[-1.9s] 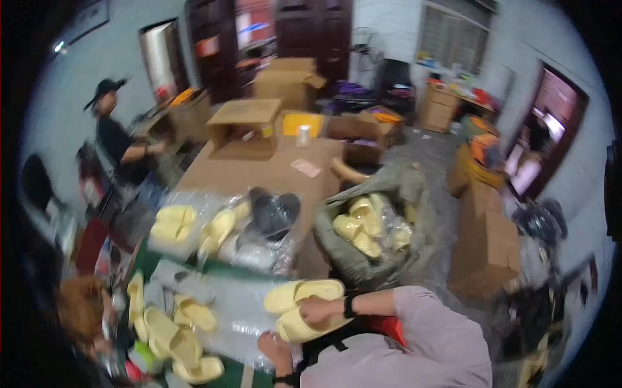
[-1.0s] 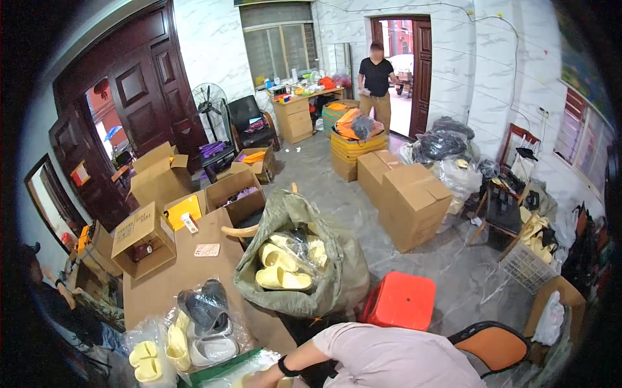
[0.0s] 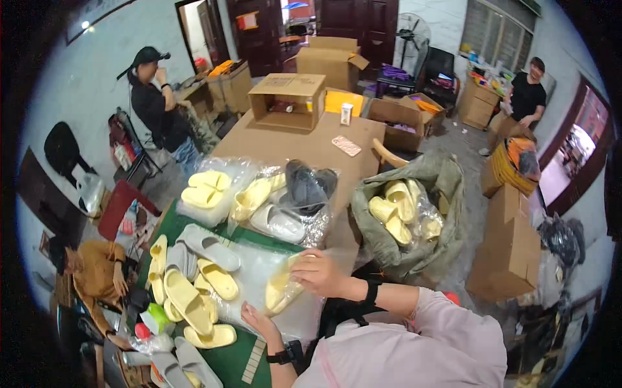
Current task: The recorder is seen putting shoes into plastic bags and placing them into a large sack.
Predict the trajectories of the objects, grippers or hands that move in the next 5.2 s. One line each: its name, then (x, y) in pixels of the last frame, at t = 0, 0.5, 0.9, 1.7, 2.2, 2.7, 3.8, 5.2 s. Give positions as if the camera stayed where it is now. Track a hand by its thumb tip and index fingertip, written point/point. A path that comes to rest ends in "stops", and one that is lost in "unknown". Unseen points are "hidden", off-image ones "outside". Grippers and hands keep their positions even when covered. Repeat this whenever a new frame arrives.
pair of yellow slippers: (285, 284) (282, 188) (287, 180) (286, 186) stops
clear plastic bag: (290, 276) (292, 174) (291, 186) (294, 191) stops
yellow slipper: (188, 299) (188, 299) (188, 299) (188, 299) (186, 304) (193, 286) (281, 304) (314, 293)
yellow slipper: hidden hidden hidden hidden hidden hidden (297, 248) (301, 271)
left hand: (249, 307)/(247, 303) (307, 317)/(297, 311) (307, 315)/(295, 310) (269, 326)/(259, 324) (211, 321)/(196, 326) (225, 306)/(218, 302) (297, 319)/(299, 318) (311, 323)/(302, 316)
right hand: (297, 283)/(296, 278) (302, 145)/(301, 144) (290, 211)/(284, 204) (314, 322)/(299, 323) (311, 328)/(297, 322) (305, 320)/(303, 317) (303, 276)/(295, 270) (320, 277)/(313, 279)

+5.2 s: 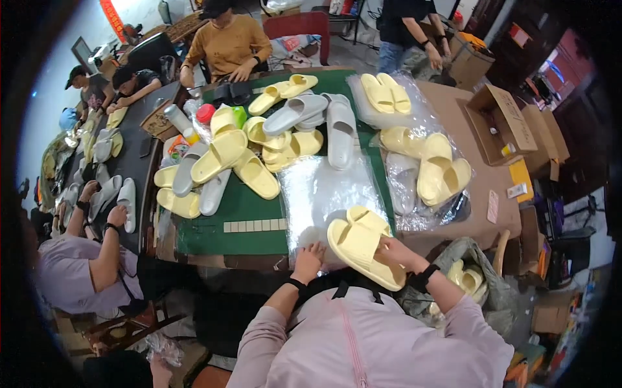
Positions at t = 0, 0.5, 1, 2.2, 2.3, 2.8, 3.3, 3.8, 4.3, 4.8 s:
yellow slipper: (363, 254) (392, 275) (378, 286) (382, 246) (374, 245) (341, 231) (369, 245) (357, 246) (345, 251) (349, 236)
yellow slipper: (373, 229) (392, 246) (354, 262) (400, 227) (397, 223) (372, 218) (386, 223) (377, 225) (367, 223) (375, 218)
clear plastic bag: (328, 199) (337, 208) (358, 212) (341, 225) (340, 225) (356, 222) (346, 222) (358, 217) (359, 216) (342, 225)
left hand: (321, 260)/(323, 248) (323, 241)/(319, 241) (331, 238)/(330, 233) (358, 246)/(363, 232) (364, 242)/(369, 230) (357, 247)/(361, 236) (351, 241)/(349, 225) (345, 253)/(351, 237) (336, 249)/(339, 231) (346, 251)/(351, 230)
right hand: (377, 249)/(370, 243) (407, 270)/(398, 268) (384, 276)/(376, 278) (389, 240)/(388, 234) (382, 242)/(382, 238) (353, 235)/(354, 231) (373, 237)/(367, 234) (367, 240)/(364, 239) (354, 251)/(352, 245) (362, 234)/(360, 233)

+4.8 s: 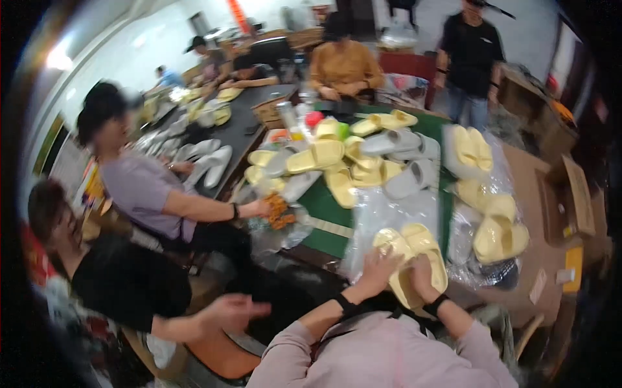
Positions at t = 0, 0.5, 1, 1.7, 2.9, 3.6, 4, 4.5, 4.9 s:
yellow slipper: (397, 262) (380, 235) (393, 248) (404, 237) (381, 228) (364, 233) (421, 192) (477, 212) (477, 212)
yellow slipper: (426, 254) (414, 234) (416, 243) (432, 241) (401, 239) (380, 236) (434, 202) (462, 194) (462, 194)
clear plastic bag: (394, 233) (381, 230) (394, 231) (408, 238) (378, 228) (363, 233) (426, 192) (469, 205) (469, 205)
left hand: (389, 273)/(401, 255) (396, 269)/(409, 248) (372, 262)/(371, 245) (388, 274)/(390, 261) (373, 253)/(380, 257) (382, 247)/(388, 247) (395, 271)/(396, 257) (361, 258)/(362, 255) (307, 233)/(307, 235)
right hand: (409, 265)/(408, 263) (391, 253)/(394, 236) (405, 251)/(405, 243) (412, 239)/(417, 236) (403, 252)/(408, 232) (404, 239)/(401, 232) (471, 192)/(471, 189) (435, 252)/(440, 241) (385, 273)/(391, 260)

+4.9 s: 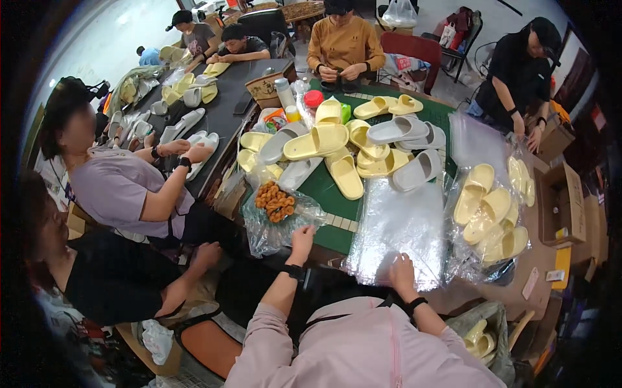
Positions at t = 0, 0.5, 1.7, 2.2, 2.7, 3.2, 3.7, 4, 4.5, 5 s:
fried dough twist piece: hidden hidden (284, 211) (293, 217) (297, 219) (281, 216) (283, 242) (305, 203) hidden hidden
left hand: (313, 227)/(312, 227) (276, 206)/(271, 205) (282, 207)/(274, 213) (307, 222)/(303, 220) (310, 220)/(307, 219) (283, 220)/(280, 224) (285, 243)/(285, 243) (301, 211)/(306, 206) (293, 375)/(290, 377) outside
right hand: (393, 269)/(399, 255) (388, 276)/(398, 261) (372, 256)/(377, 249) (312, 225)/(313, 213) (316, 226)/(319, 225) (306, 219)/(314, 213) (295, 216)/(301, 208) (327, 228)/(332, 221) (379, 258)/(381, 253) (409, 270)/(410, 264)

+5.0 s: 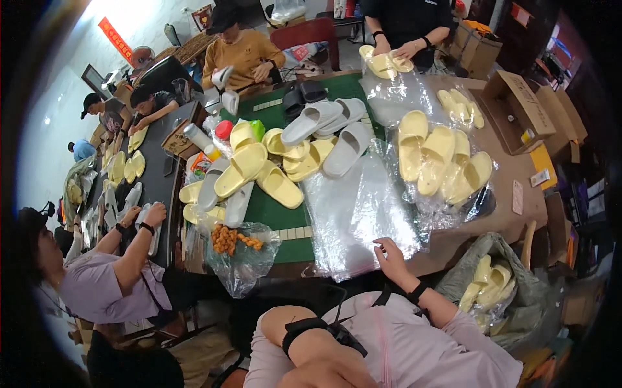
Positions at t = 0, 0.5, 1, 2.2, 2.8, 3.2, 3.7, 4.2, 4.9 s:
gray slipper: (347, 149) (347, 149) (347, 149) (347, 149) (347, 149) (346, 155) (333, 161) (333, 161) (385, 202)
gray slipper: (312, 122) (312, 122) (312, 122) (312, 122) (312, 122) (312, 122) (312, 122) (320, 134) (354, 212)
left hand: outside (359, 270)/(357, 272) (272, 262)/(278, 265) (335, 242)/(333, 238) (359, 264)/(356, 259) (366, 269)/(363, 256) (364, 274)/(363, 262) (358, 279)/(361, 259) (357, 272)/(357, 257)
right hand: (377, 249)/(376, 243) (391, 244)/(392, 233) (374, 258)/(374, 247) (348, 262)/(347, 257) (343, 167)/(344, 164) (351, 147)/(351, 143) (329, 133)/(320, 122) (339, 144)/(338, 141) (364, 231)/(361, 223)

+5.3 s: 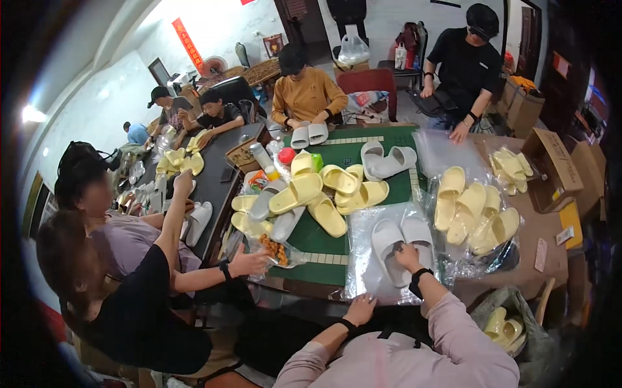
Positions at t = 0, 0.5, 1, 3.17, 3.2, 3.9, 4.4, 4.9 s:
gray slipper: (419, 242) (418, 288) (411, 318) (452, 302) (451, 301) (407, 259) (415, 267) (452, 212)
gray slipper: (392, 251) (402, 311) (412, 341) (427, 314) (427, 313) (385, 266) (397, 276) (448, 215)
clear plastic bag: (379, 257) (389, 243) (410, 253) (414, 263) (415, 263) (403, 264) (415, 260) (448, 213)
left hand: (371, 312)/(376, 297) (370, 301)/(375, 292) (381, 294)/(381, 284) (411, 302)/(419, 295) (412, 305)/(420, 298) (402, 306)/(407, 300) (387, 256)/(389, 264) (376, 241)/(377, 224)
right hand: (395, 252)/(399, 246) (418, 309)/(418, 309) (427, 337)/(417, 336) (429, 315)/(431, 310) (428, 313)/(430, 308) (388, 271)/(387, 257) (425, 285)/(431, 281) (502, 197)/(488, 189)

